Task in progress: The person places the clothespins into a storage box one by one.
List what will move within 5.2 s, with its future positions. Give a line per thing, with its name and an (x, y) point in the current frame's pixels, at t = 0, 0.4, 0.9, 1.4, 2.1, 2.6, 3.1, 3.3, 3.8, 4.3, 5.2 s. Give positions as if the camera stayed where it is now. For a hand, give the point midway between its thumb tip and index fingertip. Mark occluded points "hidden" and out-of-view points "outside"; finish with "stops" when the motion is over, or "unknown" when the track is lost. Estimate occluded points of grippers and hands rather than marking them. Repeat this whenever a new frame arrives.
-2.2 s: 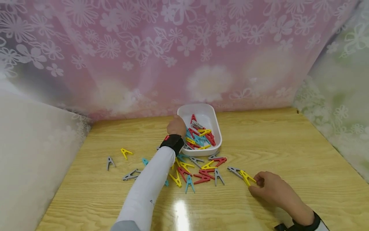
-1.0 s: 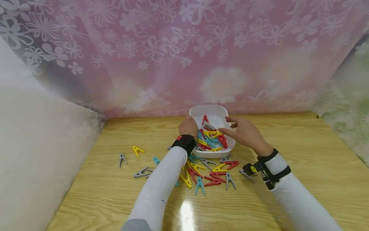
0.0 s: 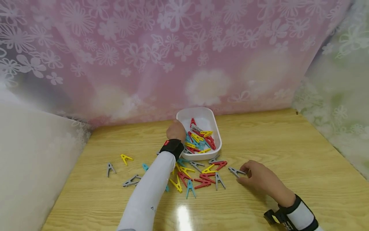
gray clothespin: (236, 172) (240, 162) (225, 133) hidden hidden hidden hidden hidden hidden hidden hidden
gray clothespin: (214, 161) (214, 161) (214, 161) (214, 161) (214, 161) (214, 161) (214, 160) (216, 160) (223, 139) (202, 125) (185, 124)
right hand: (240, 176) (243, 166) (230, 137) (206, 125) (226, 152) (224, 157) (220, 159) (221, 160) (228, 141) (208, 127) (216, 166)

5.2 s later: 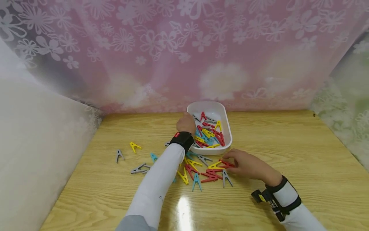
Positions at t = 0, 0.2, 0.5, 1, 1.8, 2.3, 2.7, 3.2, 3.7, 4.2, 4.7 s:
red clothespin: (228, 164) (226, 163) (224, 162) (235, 156) (226, 122) (210, 126) (210, 126) hidden hidden hidden hidden
gray clothespin: (226, 178) (226, 178) (226, 178) (226, 178) (226, 178) (226, 178) (226, 178) (226, 175) (237, 165) (259, 145) (225, 122)
right hand: (226, 164) (223, 164) (221, 165) (231, 158) (224, 125) (220, 126) (229, 163) (231, 183) (242, 171) (260, 150) (230, 125)

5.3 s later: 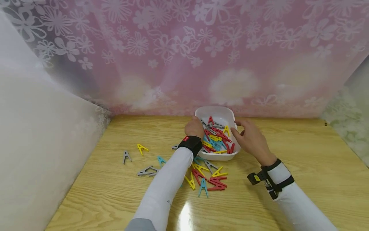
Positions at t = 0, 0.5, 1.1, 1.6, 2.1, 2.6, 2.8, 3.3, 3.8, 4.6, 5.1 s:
gray clothespin: (127, 156) (127, 156) (127, 156) (126, 155) (125, 154) (123, 155) (125, 156) (131, 141) (180, 122) hidden hidden
left hand: (200, 123) (200, 124) (199, 119) (149, 131) (126, 157) (128, 162) (129, 161) (137, 148) (184, 128) (211, 116) (183, 124)

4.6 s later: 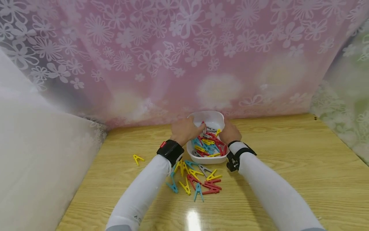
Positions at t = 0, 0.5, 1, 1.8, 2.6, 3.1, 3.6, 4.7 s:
yellow clothespin: (138, 158) (138, 158) (138, 158) (138, 155) (133, 140) (179, 123) (202, 121) (198, 131)
left hand: (200, 122) (174, 132) (143, 156) (144, 162) (139, 149) (183, 126) (204, 128) (166, 142)

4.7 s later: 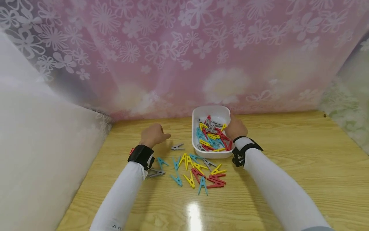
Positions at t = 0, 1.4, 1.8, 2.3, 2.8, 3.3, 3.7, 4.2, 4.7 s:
gray clothespin: (178, 147) (180, 144) (176, 131) (204, 120) hidden hidden hidden hidden hidden
left hand: (170, 137) (185, 146) (182, 134) (206, 125) (218, 119) (184, 135) (158, 158) (152, 171) (155, 171)

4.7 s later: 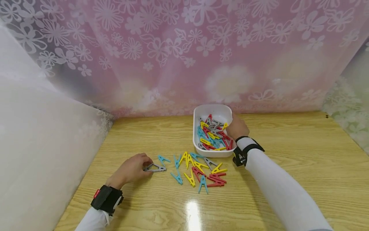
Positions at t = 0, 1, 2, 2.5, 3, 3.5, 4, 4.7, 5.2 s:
gray clothespin: (148, 167) (144, 165) (206, 124) (204, 120) hidden hidden hidden hidden hidden
gray clothespin: (159, 169) (159, 169) (159, 169) (159, 169) (159, 169) (159, 169) (158, 169) (158, 159) (165, 143)
left hand: (156, 169) (152, 166) (211, 128) (211, 123) (181, 134) (161, 153) (159, 171) (157, 161) (165, 144)

